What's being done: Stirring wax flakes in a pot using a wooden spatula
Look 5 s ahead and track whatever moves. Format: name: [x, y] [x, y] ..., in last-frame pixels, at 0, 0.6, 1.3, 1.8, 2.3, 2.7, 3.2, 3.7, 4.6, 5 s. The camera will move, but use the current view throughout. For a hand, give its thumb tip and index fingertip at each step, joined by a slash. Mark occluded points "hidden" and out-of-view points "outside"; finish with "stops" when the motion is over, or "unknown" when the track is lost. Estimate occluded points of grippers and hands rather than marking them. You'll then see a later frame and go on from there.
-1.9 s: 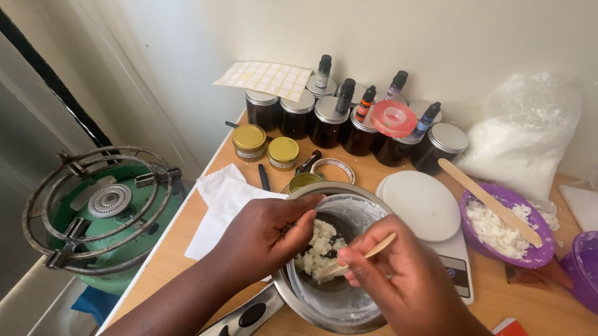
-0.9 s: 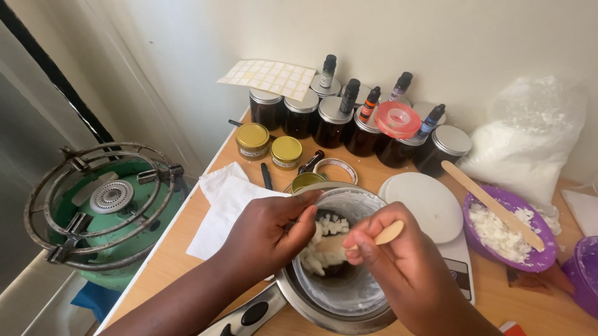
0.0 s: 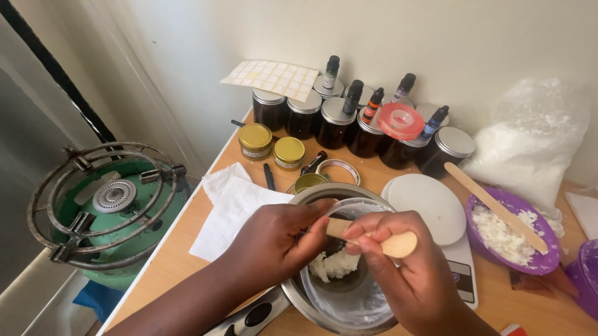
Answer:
wooden spatula: [366, 236] [412, 242] [369, 246] [371, 232] [371, 248] [406, 245] [375, 235] [360, 247] [425, 243] [372, 249]
right hand: [370, 246]/[374, 240] [417, 238]/[423, 242] [358, 245]/[370, 248] [370, 238]/[376, 234] [370, 248]/[381, 252] [404, 241]/[415, 247] [364, 233]/[377, 233] [365, 245]/[368, 245] [426, 239]/[438, 239] [361, 248]/[374, 252]

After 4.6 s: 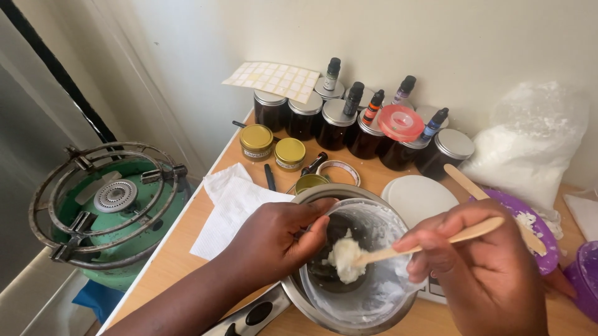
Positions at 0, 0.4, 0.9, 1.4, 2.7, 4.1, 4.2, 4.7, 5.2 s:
wooden spatula: [425, 244] [372, 250] [393, 235] [370, 236] [370, 231] [381, 237] [374, 238] [394, 231] [389, 240]
translucent plastic container: [356, 261] [353, 259] [355, 263] [354, 262] [348, 247] [347, 254] stops
left hand: [324, 223]/[335, 203] [323, 219]/[334, 201] [322, 222]/[336, 204] [324, 222]/[336, 202] [315, 205]/[332, 201] [317, 209]/[334, 202] [319, 211]/[331, 198] stops
right hand: [426, 240]/[438, 240] [362, 249]/[374, 253] [396, 237]/[405, 233] [370, 245]/[378, 243] [367, 234]/[375, 231] [379, 237]/[388, 234] [372, 240]/[378, 236] [393, 234]/[397, 230] [388, 243]/[388, 240]

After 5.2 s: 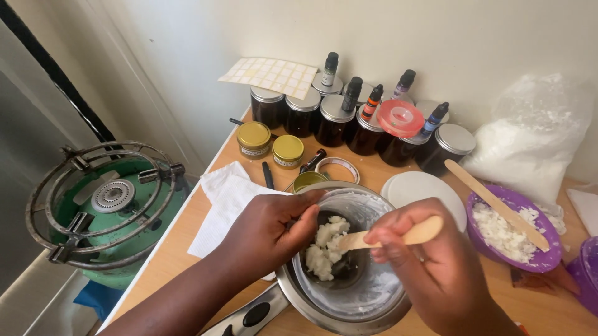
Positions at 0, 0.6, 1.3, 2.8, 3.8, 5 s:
wooden spatula: [387, 237] [365, 240] [360, 253] [390, 225] [364, 237] [353, 232]
right hand: [386, 240]/[386, 238] [365, 246]/[369, 241] [347, 258]/[354, 256] [386, 227]/[398, 224] [370, 244]/[375, 240] [350, 237]/[361, 237]

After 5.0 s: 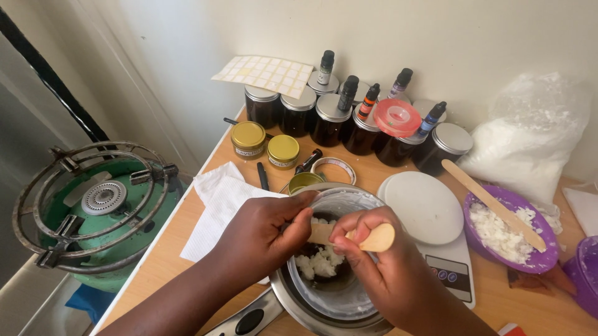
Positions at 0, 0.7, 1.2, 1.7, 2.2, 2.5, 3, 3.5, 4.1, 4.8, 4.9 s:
wooden spatula: [349, 236] [358, 256] [363, 250] [361, 238] [361, 232] [374, 253] [375, 249] [389, 234] [385, 241] [360, 240] [360, 240]
right hand: [346, 241]/[358, 241] [352, 259]/[363, 260] [357, 261]/[366, 254] [358, 247]/[370, 242] [357, 242]/[366, 236] [371, 250]/[381, 255] [370, 254]/[378, 254] [385, 239]/[400, 237] [385, 243]/[398, 245] [356, 247]/[367, 243] [355, 248]/[366, 242]

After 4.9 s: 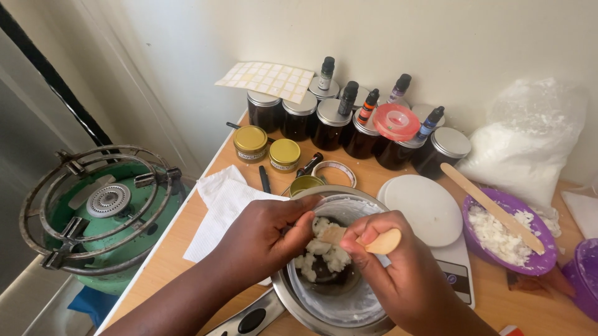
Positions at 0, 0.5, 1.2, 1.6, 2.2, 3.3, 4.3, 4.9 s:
wooden spatula: [359, 239] [374, 243] [380, 244] [368, 249] [374, 252] [350, 256] [363, 241] [388, 232]
right hand: [354, 247]/[365, 242] [373, 243]/[387, 242] [378, 243]/[388, 243] [368, 251]/[378, 250] [374, 261]/[373, 261] [341, 270]/[353, 260] [361, 247]/[366, 240] [393, 240]/[398, 235]

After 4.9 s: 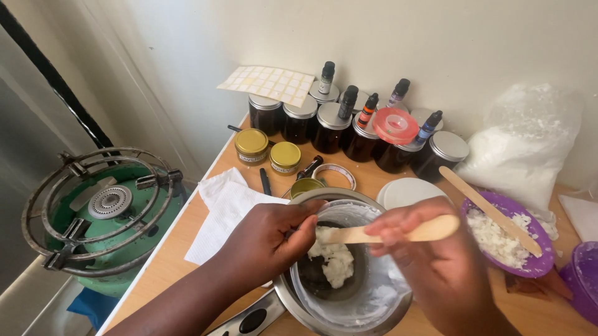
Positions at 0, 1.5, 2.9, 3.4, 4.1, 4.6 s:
wooden spatula: [387, 233] [370, 239] [360, 257] [364, 244] [388, 255] [371, 238]
right hand: [392, 241]/[397, 235] [379, 245]/[379, 245] [350, 252]/[362, 261] [369, 239]/[367, 247] [381, 249]/[390, 259] [364, 237]/[372, 242]

